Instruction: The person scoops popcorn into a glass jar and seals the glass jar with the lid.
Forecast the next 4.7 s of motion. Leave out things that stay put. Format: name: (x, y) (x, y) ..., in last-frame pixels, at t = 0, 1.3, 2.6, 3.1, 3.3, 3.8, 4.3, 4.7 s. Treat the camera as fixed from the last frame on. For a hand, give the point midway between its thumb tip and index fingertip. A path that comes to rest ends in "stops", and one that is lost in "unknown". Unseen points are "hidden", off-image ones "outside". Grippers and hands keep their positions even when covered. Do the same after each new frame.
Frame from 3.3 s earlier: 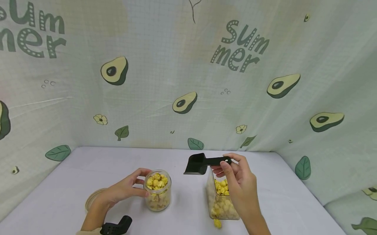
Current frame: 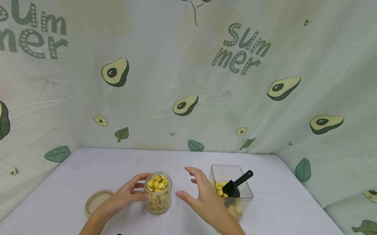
beige round jar lid: (98, 202) (98, 202) (103, 200) (106, 199) (107, 198) (109, 196) (123, 185) (129, 183)
left hand: (150, 187) (150, 187) (104, 201) unknown
right hand: (182, 181) (164, 186) stops

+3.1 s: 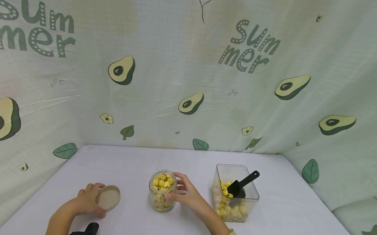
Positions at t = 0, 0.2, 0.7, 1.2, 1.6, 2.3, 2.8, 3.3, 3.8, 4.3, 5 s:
beige round jar lid: (112, 196) (113, 195) (115, 193) (129, 182) (135, 181) (138, 181) (154, 177) (162, 179) stops

